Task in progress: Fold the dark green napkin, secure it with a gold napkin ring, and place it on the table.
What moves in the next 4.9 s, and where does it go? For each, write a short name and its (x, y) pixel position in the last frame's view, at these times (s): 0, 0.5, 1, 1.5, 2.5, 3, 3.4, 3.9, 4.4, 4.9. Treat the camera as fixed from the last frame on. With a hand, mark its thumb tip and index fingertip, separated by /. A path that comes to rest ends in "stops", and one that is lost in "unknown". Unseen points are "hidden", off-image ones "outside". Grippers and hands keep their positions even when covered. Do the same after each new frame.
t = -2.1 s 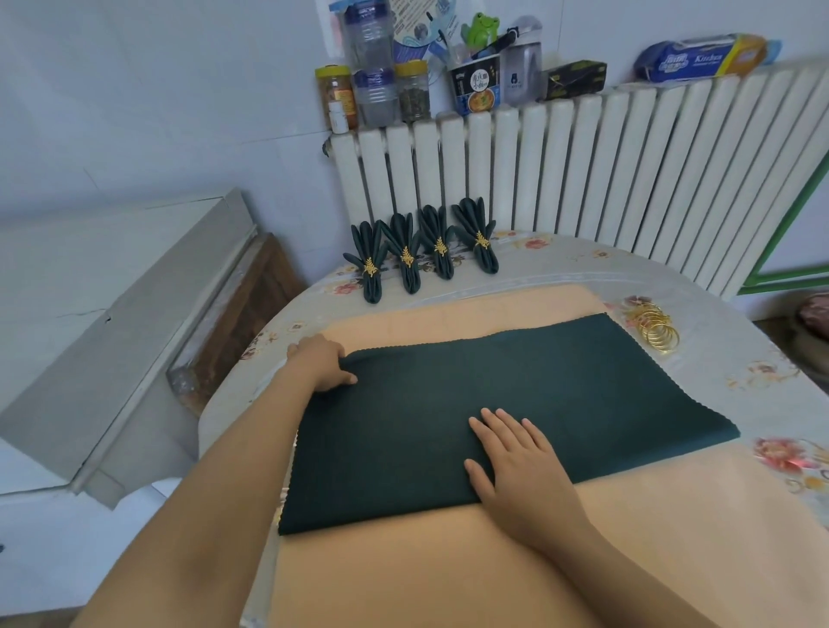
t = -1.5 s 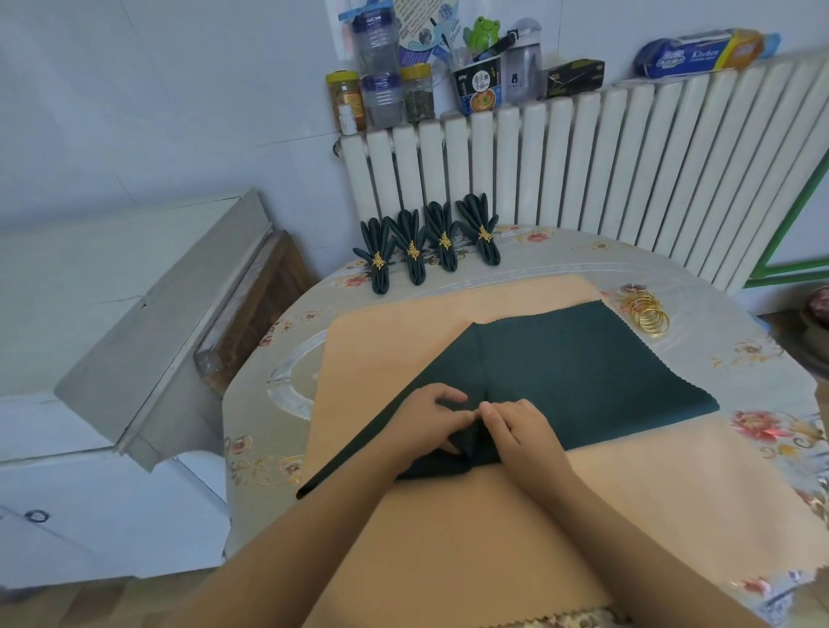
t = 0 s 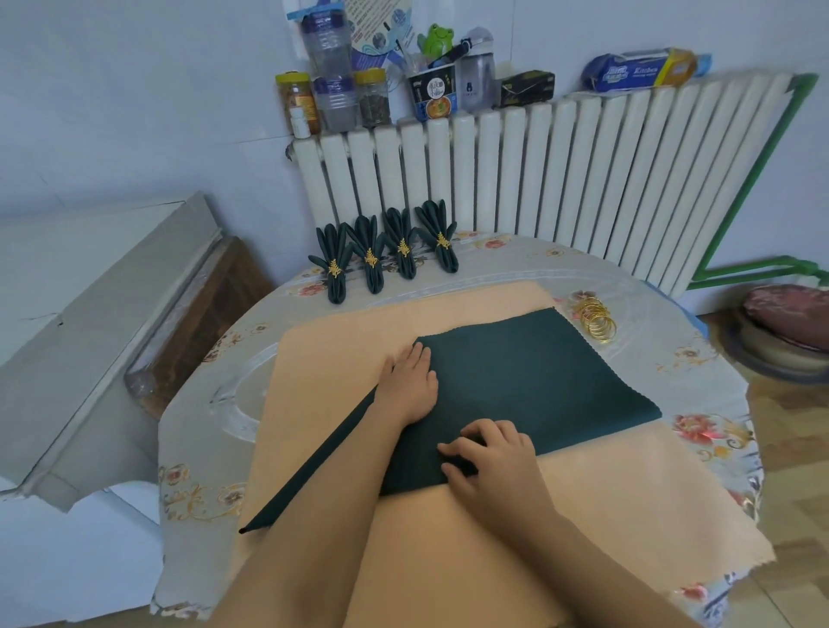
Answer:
dark green napkin: (473, 395) (469, 412) (477, 404) (459, 419) (461, 419) (452, 411) (445, 416) (482, 393) (485, 396) (487, 399)
left hand: (432, 370)/(424, 344) (437, 364)/(431, 337) (434, 360)/(428, 333) (444, 352)/(426, 324) (452, 364)/(444, 343) (421, 481)/(413, 467) (390, 466)/(391, 468) (436, 385)/(443, 387) (410, 344)/(417, 329) (421, 348)/(426, 332)
right hand: (445, 464)/(442, 459) (497, 351)/(485, 337) (529, 318)/(531, 316) (481, 382)/(474, 375) (463, 461)/(458, 463) (466, 458)/(472, 467) (451, 487)/(467, 483) (451, 458)/(475, 456) (451, 457)/(474, 447) (457, 450)/(462, 455)

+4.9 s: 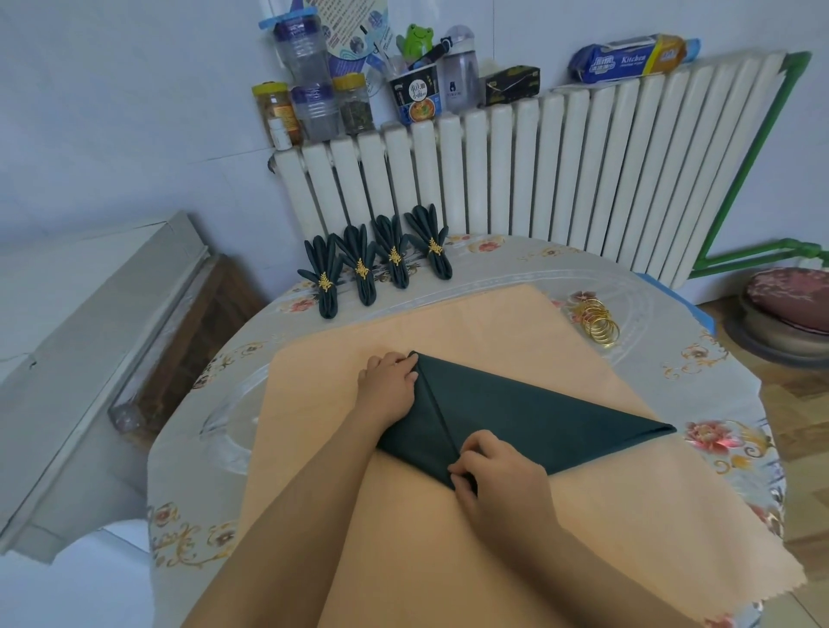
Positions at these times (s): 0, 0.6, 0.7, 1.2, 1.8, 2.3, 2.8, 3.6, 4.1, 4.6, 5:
dark green napkin: (482, 418) (472, 416) (473, 420) (469, 423) (450, 441) (432, 434) (428, 434) (423, 434) (420, 469) (421, 484) (424, 475)
left hand: (410, 366)/(415, 347) (471, 465)/(473, 457) (472, 464)/(476, 454) (478, 470)/(473, 472) (475, 506)/(456, 514) (462, 503)/(462, 444) (459, 498)/(457, 442) (435, 484)/(450, 454) (489, 524)/(471, 484) (394, 533)/(395, 535) (390, 464)/(371, 486)
right hand: (453, 479)/(459, 484) (490, 482)/(487, 481) (522, 484)/(510, 480) (564, 479)/(557, 480) (479, 377)/(473, 368) (436, 396)/(431, 359) (437, 386)/(428, 371) (448, 528)/(453, 539) (514, 559)/(497, 547) (493, 531)/(503, 549) (482, 510)/(485, 507)

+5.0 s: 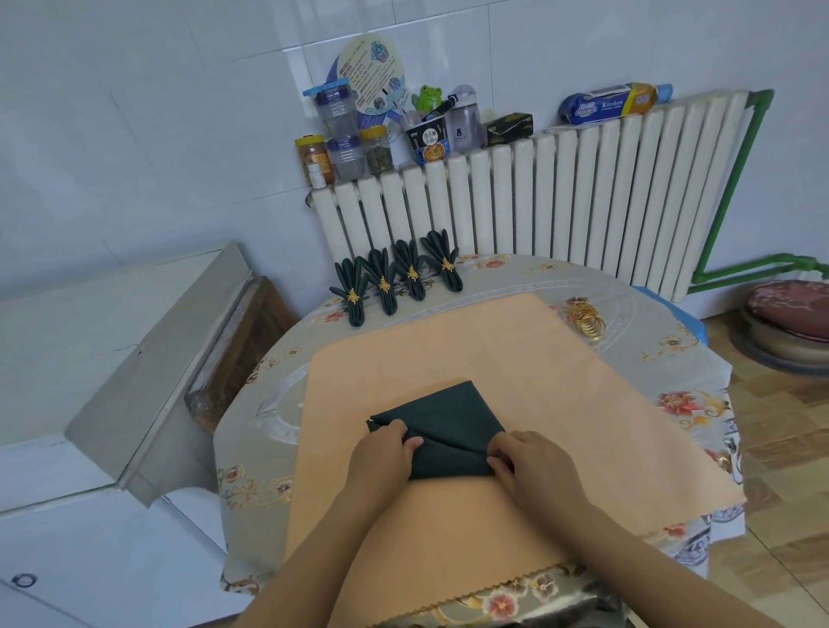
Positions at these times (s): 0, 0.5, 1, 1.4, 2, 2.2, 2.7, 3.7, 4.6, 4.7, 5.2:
dark green napkin: (443, 433) (441, 438) (456, 443) (451, 446) (434, 444) (435, 443) (438, 448) (431, 462) (432, 473) (421, 475) (416, 467)
left hand: (416, 426)/(401, 442) (417, 436)/(390, 444) (480, 411)/(498, 400) (473, 412)/(479, 406) (452, 444)/(471, 429) (451, 444)/(468, 429) (457, 452)/(466, 428) (455, 460)/(458, 438) (404, 473)/(401, 464) (406, 490)/(393, 471) (407, 473)/(382, 448)
right hand: (490, 458)/(492, 455) (494, 474)/(482, 460) (484, 480)/(476, 463) (489, 464)/(480, 461) (491, 473)/(501, 459) (490, 480)/(495, 466) (500, 499)/(498, 481) (481, 455)/(488, 442) (473, 472)/(472, 461) (474, 476)/(473, 463) (464, 453)/(460, 441)

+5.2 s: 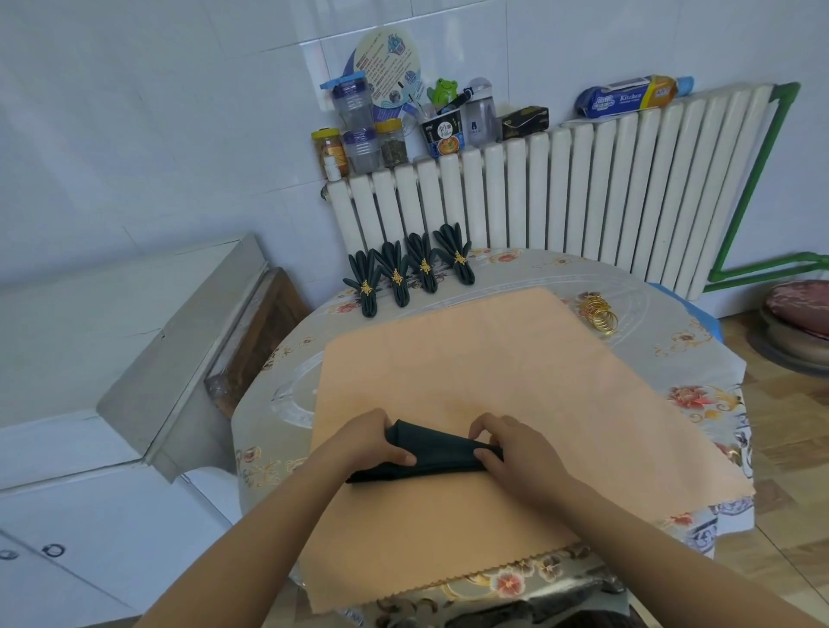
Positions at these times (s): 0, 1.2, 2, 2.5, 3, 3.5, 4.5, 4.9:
dark green napkin: (425, 453) (453, 423) (507, 336) (498, 344) (491, 385) (476, 405) (489, 434) (491, 335)
gold leaf napkin ring: hidden hidden (603, 320) (596, 336) (541, 387) (514, 411) (496, 441) (495, 349)
left hand: (416, 459)/(392, 434) (461, 423)/(461, 414) (507, 333)/(497, 338) (501, 342)/(493, 341) (497, 386)/(494, 384) (498, 411)/(499, 404) (470, 424)/(473, 428) (470, 340)/(471, 342)
right hand: (473, 441)/(469, 429) (496, 438)/(498, 447) (586, 313)/(622, 308) (580, 337)/(594, 323) (536, 406)/(537, 378) (503, 429)/(509, 397) (501, 409)/(502, 432) (511, 328)/(508, 339)

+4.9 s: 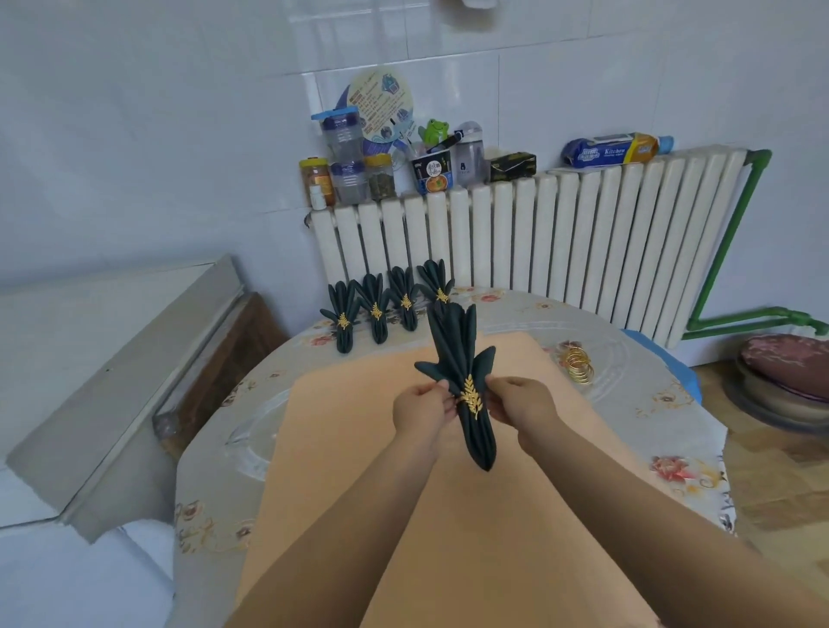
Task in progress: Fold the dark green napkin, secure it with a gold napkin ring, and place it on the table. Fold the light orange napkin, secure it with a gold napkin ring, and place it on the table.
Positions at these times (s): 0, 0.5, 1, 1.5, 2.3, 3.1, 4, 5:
dark green napkin: (466, 383) (480, 298) (479, 287) stops
gold leaf napkin ring: (470, 398) (483, 308) (481, 295) stops
light orange napkin: (464, 479) (464, 479) (464, 479) (464, 479) (464, 479) (451, 440) (450, 436) (446, 480)
left hand: (446, 386)/(447, 388) (468, 301)/(469, 300) (472, 291)/(471, 288) (464, 282)/(471, 286) (441, 380)/(446, 377) outside/(458, 588) (446, 554)/(444, 555) (369, 431)/(369, 446)
right hand: (487, 376)/(484, 387) (495, 294)/(489, 299) (491, 280)/(487, 285) (494, 280)/(492, 287) (464, 377)/(463, 376) (493, 622)/(487, 605) (489, 577)/(518, 580) (475, 399)/(484, 402)

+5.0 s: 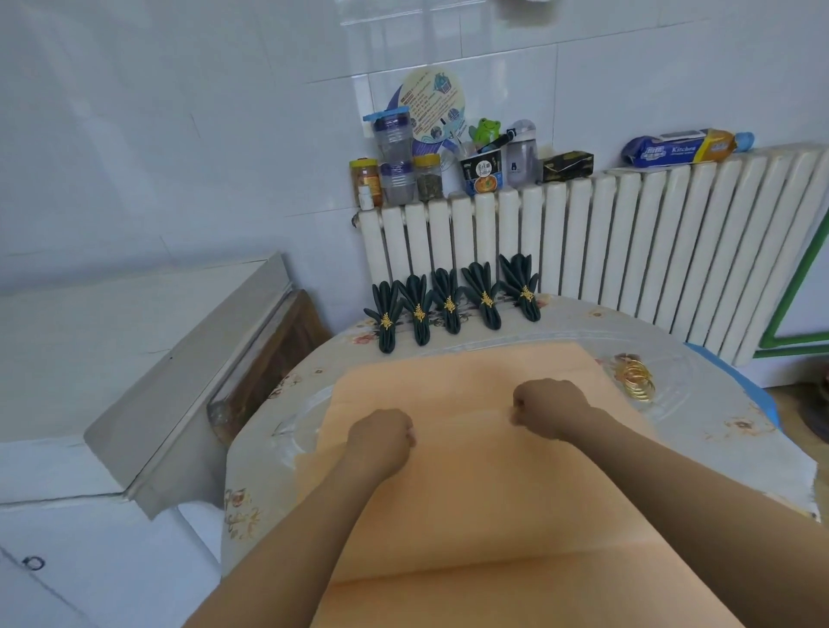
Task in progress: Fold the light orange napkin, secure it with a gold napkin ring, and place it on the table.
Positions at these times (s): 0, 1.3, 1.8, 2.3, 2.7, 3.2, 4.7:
light orange napkin: (477, 486) (490, 463) (486, 461) (482, 455) (493, 453) (493, 472) (512, 442)
left hand: (402, 432)/(402, 446) (475, 418)/(462, 388) (482, 460)/(476, 463) (403, 468)/(397, 441) (377, 411)/(381, 413) (370, 404)/(364, 387) (418, 479)/(409, 436)
right hand: (513, 405)/(522, 408) (538, 360)/(541, 355) (496, 427)/(493, 435) (487, 455)/(481, 447) (437, 475)/(433, 461) (433, 474)/(432, 454) (459, 463)/(452, 462)

